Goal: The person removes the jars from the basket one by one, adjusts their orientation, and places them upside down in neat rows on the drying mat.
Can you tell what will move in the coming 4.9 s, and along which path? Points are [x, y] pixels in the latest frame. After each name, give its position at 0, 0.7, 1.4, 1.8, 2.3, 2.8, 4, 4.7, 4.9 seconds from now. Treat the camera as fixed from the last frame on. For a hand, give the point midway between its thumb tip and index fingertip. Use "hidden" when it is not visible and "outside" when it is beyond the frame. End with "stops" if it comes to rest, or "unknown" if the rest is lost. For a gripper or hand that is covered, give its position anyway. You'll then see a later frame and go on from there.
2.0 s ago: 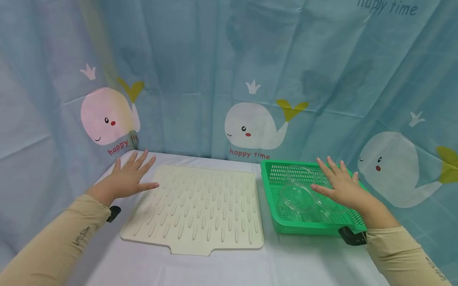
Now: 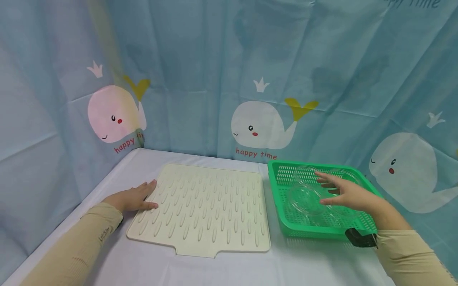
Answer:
clear plastic jar: [303, 204] [303, 204] [299, 201] [296, 200] [297, 199] [296, 192] [299, 186] [296, 171] [288, 168]
right hand: [315, 188] [310, 199] [299, 195] [296, 194] [298, 190] [294, 181] [301, 176] [298, 162] [289, 161]

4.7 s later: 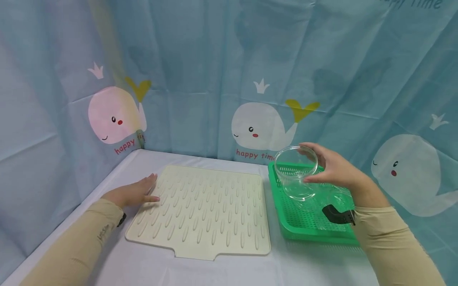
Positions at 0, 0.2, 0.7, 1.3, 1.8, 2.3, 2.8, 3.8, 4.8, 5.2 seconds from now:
clear plastic jar: [296, 172] [288, 170] [261, 169] [241, 180] [236, 187] [236, 186] [235, 174] [238, 171] [243, 178] [244, 176]
left hand: [151, 188] [154, 181] [176, 171] [220, 174] [230, 184] [230, 187] [217, 170] [211, 168] [213, 189] [182, 178]
right hand: [298, 163] [289, 163] [262, 162] [239, 175] [232, 186] [233, 185] [250, 171] [254, 164] [250, 170] [250, 168]

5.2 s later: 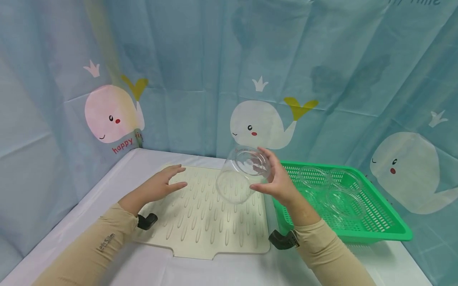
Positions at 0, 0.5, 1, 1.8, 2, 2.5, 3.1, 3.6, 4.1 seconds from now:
clear plastic jar: [243, 175] [242, 174] [240, 173] [212, 174] [206, 172] [192, 172] [186, 174] stops
left hand: [180, 177] [156, 177] [154, 191] [153, 197] stops
right hand: [249, 166] [248, 168] [244, 167] [212, 167] [206, 166] [190, 168] [187, 166] [185, 164] [197, 155]

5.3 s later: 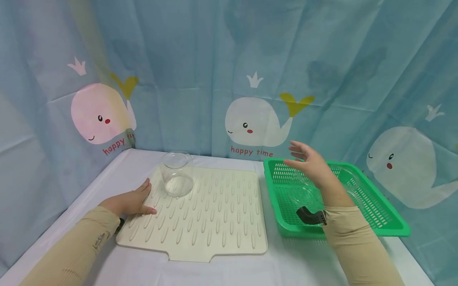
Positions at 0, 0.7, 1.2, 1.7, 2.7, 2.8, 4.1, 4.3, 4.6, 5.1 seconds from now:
clear plastic jar: [304, 186] [304, 186] [300, 189] [291, 192] [289, 186] [288, 185] [285, 172] [284, 170] [285, 169] [279, 157]
right hand: [284, 151] [313, 162] [305, 167] [297, 172] [294, 173] [293, 172] [285, 163] [284, 164] [286, 160] [280, 149]

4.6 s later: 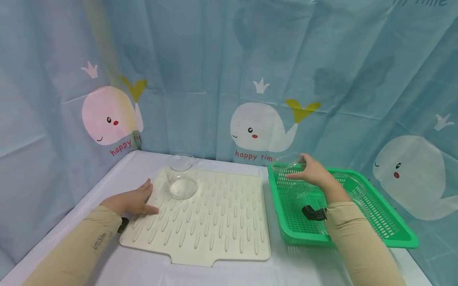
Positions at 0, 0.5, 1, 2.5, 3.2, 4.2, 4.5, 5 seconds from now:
clear plastic jar: [290, 174] [283, 162] [244, 165] [229, 168] [229, 165] [234, 165] [237, 164] [241, 163]
left hand: [149, 198] [154, 179] [191, 174] [207, 169] [205, 170] [205, 176] [198, 172] [171, 165]
right hand: [290, 165] [284, 155] [247, 169] [249, 161] [250, 160] [246, 160] [247, 159] [251, 155]

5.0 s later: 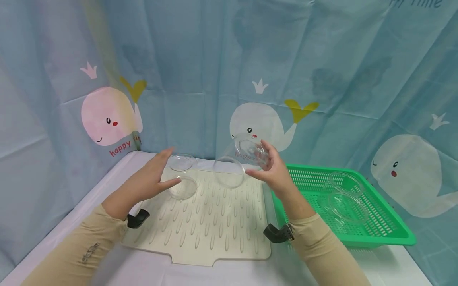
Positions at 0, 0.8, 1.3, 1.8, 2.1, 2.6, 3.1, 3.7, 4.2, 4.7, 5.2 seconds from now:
clear plastic jar: [241, 163] [242, 159] [235, 167] [227, 178] [229, 180] stops
left hand: [171, 165] [150, 191] [150, 204] stops
right hand: [250, 155] [247, 151] [234, 156] [226, 168] [227, 170] [232, 170] [242, 162] [279, 165] [323, 176] [343, 196] [345, 201]

